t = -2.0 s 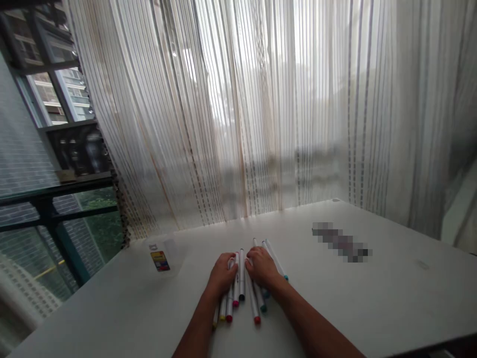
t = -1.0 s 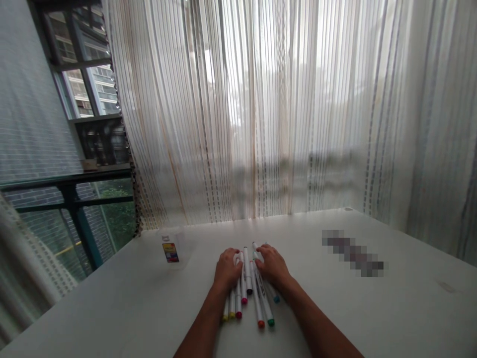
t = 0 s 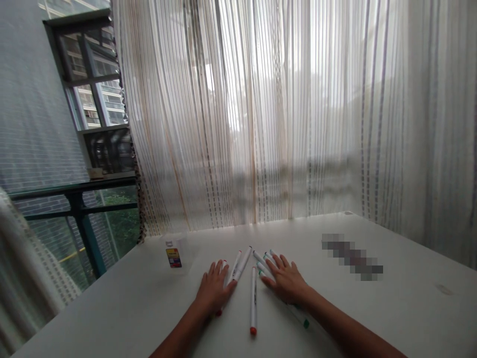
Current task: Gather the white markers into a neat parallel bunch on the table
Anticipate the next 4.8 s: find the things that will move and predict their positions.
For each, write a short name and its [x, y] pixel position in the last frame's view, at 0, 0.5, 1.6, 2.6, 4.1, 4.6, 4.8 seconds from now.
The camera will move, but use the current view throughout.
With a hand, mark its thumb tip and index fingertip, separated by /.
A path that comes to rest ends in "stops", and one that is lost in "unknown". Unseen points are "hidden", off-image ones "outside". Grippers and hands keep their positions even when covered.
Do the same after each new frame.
bunch of white markers with colored caps: [253, 279] [252, 284] [250, 288] [253, 299] [244, 279] [244, 276] [250, 273]
left hand: [234, 281]/[227, 266] [250, 260]/[245, 255] [243, 262]/[244, 257] [261, 291]/[251, 261] [251, 305]/[247, 285] [256, 283]/[253, 268] [247, 263]/[249, 256]
right hand: [262, 277]/[266, 260] [239, 312]/[241, 277] [241, 306]/[238, 275] unknown

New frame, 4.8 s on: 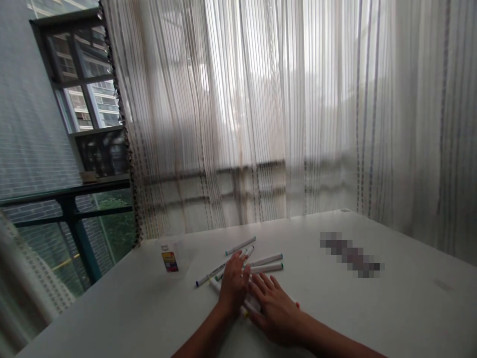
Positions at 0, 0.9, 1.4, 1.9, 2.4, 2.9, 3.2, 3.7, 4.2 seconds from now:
bunch of white markers with colored caps: [247, 274] [250, 271] [255, 269] [254, 270] [252, 271] [250, 273] [249, 275] [251, 278] [250, 278]
left hand: [245, 265]/[246, 257] [218, 280]/[214, 270] [242, 260]/[239, 252] [248, 278]/[240, 266] [196, 317]/[192, 296] [204, 279]/[203, 273] [229, 284]/[231, 277] [248, 273]/[249, 266] [232, 280]/[231, 269]
right hand: [250, 313]/[246, 280] [297, 293]/[289, 271] [282, 287]/[277, 266] [284, 273]/[283, 258] [259, 261]/[269, 249] [256, 265]/[262, 251] [255, 264]/[262, 252] [246, 272]/[253, 258] [255, 276]/[261, 259]

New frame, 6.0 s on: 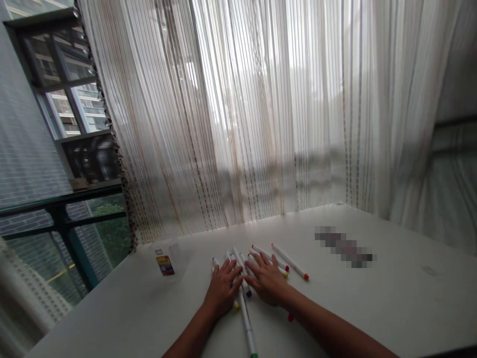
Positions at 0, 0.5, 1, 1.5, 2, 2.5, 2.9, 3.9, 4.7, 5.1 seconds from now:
bunch of white markers with colored caps: [247, 280] [247, 284] [249, 282] [252, 286] [252, 291] [250, 288] [252, 289] [252, 292] [251, 283] [253, 284]
left hand: [243, 277]/[244, 267] [257, 323]/[251, 286] [245, 282]/[241, 266] [248, 278]/[243, 263] [251, 296]/[245, 275] [256, 291]/[249, 265] [258, 292]/[256, 275] [251, 297]/[244, 278] [254, 282]/[251, 266] [250, 276]/[244, 263]
right hand: [244, 274]/[245, 261] [244, 274]/[242, 263] [248, 273]/[251, 259] [256, 265]/[261, 252] [254, 288]/[257, 265] [249, 280]/[247, 266] [253, 273]/[254, 262] [257, 288]/[258, 271] [251, 268]/[257, 258] [256, 272]/[260, 256]

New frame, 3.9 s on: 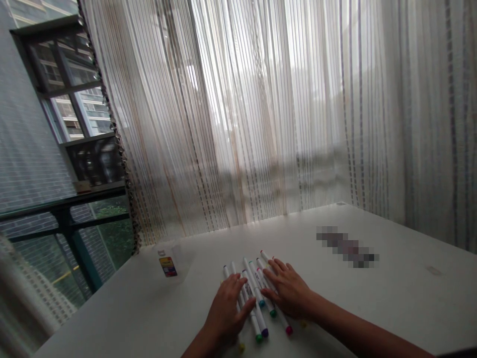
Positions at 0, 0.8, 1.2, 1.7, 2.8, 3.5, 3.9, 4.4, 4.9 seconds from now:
bunch of white markers with colored caps: [256, 293] [254, 284] [256, 285] [256, 281] [264, 282] stops
left hand: [255, 298]/[247, 279] [257, 283]/[254, 267] [253, 277]/[247, 264] [261, 278]/[258, 266] [265, 275]/[263, 262] [252, 267]/[249, 258] [253, 275]/[249, 262] [262, 278]/[260, 264] [259, 280]/[254, 263]
right hand: [261, 289]/[261, 272] [254, 269]/[259, 259] [259, 273]/[263, 257] [259, 275]/[258, 260] [265, 270]/[263, 258] [262, 266]/[265, 254] [265, 266]/[267, 254] [264, 271]/[264, 257] [266, 274]/[266, 259]

